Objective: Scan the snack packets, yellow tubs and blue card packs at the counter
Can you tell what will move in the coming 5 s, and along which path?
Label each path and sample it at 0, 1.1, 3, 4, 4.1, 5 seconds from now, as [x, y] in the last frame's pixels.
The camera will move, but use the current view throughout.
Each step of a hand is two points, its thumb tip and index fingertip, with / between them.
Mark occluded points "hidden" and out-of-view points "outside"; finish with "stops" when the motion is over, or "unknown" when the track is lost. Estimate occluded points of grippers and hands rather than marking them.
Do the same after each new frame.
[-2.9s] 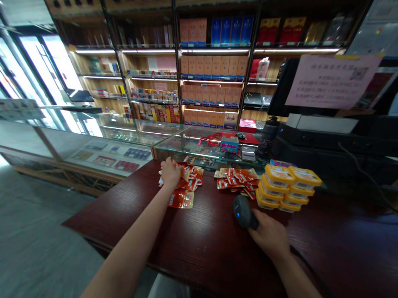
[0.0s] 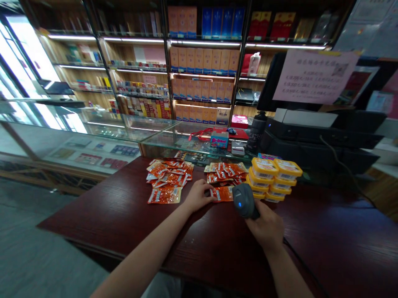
dark gray barcode scanner: [244, 202] [238, 210] [214, 230] [235, 224] [235, 224] [241, 224]
orange snack packet: [165, 195] [165, 199] [176, 199] [217, 195] [220, 195] [226, 196]
left hand: [216, 198]/[215, 190] [158, 201]/[162, 199] [186, 204]/[182, 199] [213, 190]/[214, 189] [213, 187]/[213, 183] [192, 182]/[193, 180]
right hand: [248, 211]/[250, 200] [244, 220]/[242, 208] [201, 250]/[212, 250] [251, 232]/[242, 218] [252, 233]/[243, 219] [252, 233]/[246, 219]

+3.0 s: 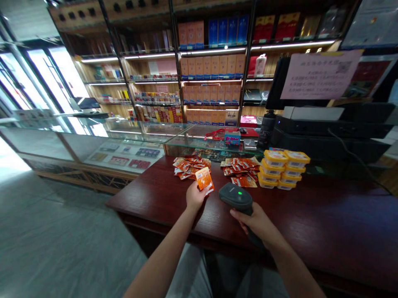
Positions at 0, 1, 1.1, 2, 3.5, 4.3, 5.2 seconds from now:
dark gray barcode scanner: [237, 199] [251, 202] [252, 202] [257, 202] [235, 182] [225, 182] [251, 195]
orange snack packet: [205, 180] [235, 177] [237, 178] [242, 178] stops
orange snack packet: hidden hidden hidden [200, 167] [197, 173] [198, 171] [220, 174]
left hand: [210, 187]/[206, 184] [230, 177]/[231, 177] [230, 175]/[230, 173] [212, 172]/[212, 170] [202, 176]/[199, 172] [205, 177]/[199, 172] [216, 176]/[214, 177]
right hand: [229, 210]/[236, 213] [265, 208]/[257, 198] [266, 208]/[258, 198] [266, 208]/[261, 198] [229, 192]/[232, 189] [218, 193]/[223, 194] [261, 203]/[256, 194]

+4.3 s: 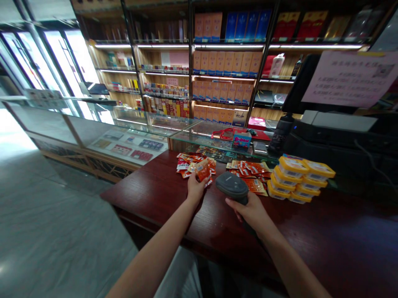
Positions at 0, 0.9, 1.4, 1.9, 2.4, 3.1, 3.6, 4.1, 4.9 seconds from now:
dark gray barcode scanner: [233, 188] [260, 205] [261, 206] [260, 208] [259, 209] [230, 199] [229, 198] [255, 208] [260, 206]
orange snack packet: [202, 171] [225, 176] [231, 183] [230, 185] [230, 185] [230, 185] [230, 185] [230, 185] hidden
orange snack packet: hidden hidden hidden [194, 169] [194, 167] [201, 181] [201, 181] [203, 179] [239, 184]
left hand: [209, 178]/[204, 172] [221, 178]/[220, 179] [232, 191]/[230, 185] [197, 168]/[190, 166] [185, 165]/[184, 168] [189, 173]/[187, 177] [189, 173]/[187, 176] [191, 171]/[189, 174] [234, 188]/[230, 179]
right hand: [225, 200]/[230, 201] [271, 216]/[265, 205] [270, 217]/[265, 206] [269, 217]/[265, 206] [269, 218]/[264, 207] [226, 211]/[223, 201] [227, 212]/[224, 201] [265, 217]/[261, 207] [270, 216]/[266, 206]

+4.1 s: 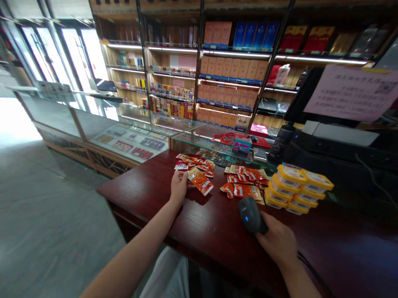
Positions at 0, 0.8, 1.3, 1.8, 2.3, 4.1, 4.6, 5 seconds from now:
dark gray barcode scanner: [251, 215] [256, 213] [256, 213] [257, 213] [256, 214] hidden [234, 189] [244, 211]
orange snack packet: [200, 181] [236, 189] [241, 188] [246, 187] [241, 188] hidden hidden [240, 186]
left hand: [189, 172]/[187, 175] [231, 192]/[228, 183] [241, 197]/[235, 189] [243, 192]/[236, 188] [236, 185]/[230, 184] [209, 172]/[204, 173] stops

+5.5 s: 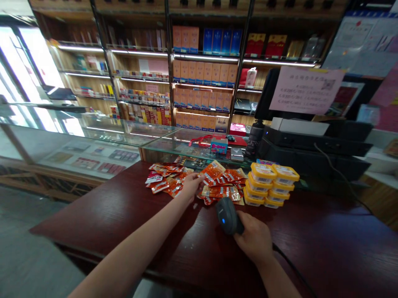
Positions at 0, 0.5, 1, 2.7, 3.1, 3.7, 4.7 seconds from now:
dark gray barcode scanner: [228, 217] [228, 216] [228, 217] [218, 199] [224, 207] [230, 217] [230, 217]
orange snack packet: [213, 172] [230, 175] hidden hidden hidden hidden hidden
orange snack packet: hidden hidden hidden [188, 183] [187, 182] [194, 177] [233, 175]
left hand: [206, 176]/[203, 180] [234, 173]/[231, 173] [198, 175]/[197, 173] [191, 190]/[184, 189] [191, 189]/[185, 189] [196, 179]/[191, 177] [229, 177]/[234, 180]
right hand: [239, 230]/[233, 216] [239, 227]/[234, 216] [240, 229]/[235, 217] [206, 209]/[215, 213] unknown

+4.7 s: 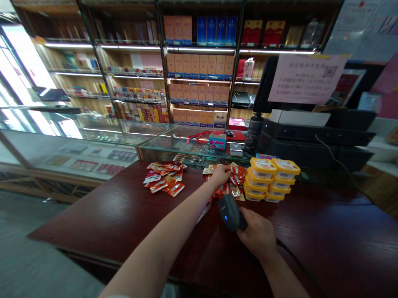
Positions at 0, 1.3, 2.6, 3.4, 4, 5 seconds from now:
dark gray barcode scanner: [230, 214] [230, 217] [214, 198] [235, 209] [234, 213] [232, 213]
orange snack packet: [175, 189] [187, 187] [183, 179] [200, 184] stops
red and white snack packet: [152, 178] [152, 178] [152, 178] [152, 178] [152, 178] [146, 183]
left hand: [228, 174]/[233, 176] [188, 191]/[180, 188] [188, 186]/[185, 182] [196, 191]/[199, 187] [190, 187]/[193, 182] [151, 174]/[144, 176]
right hand: [240, 224]/[236, 213] [241, 227]/[236, 215] [207, 210]/[212, 207] [241, 218]/[240, 208] [241, 221]/[239, 211] [240, 222]/[237, 213]

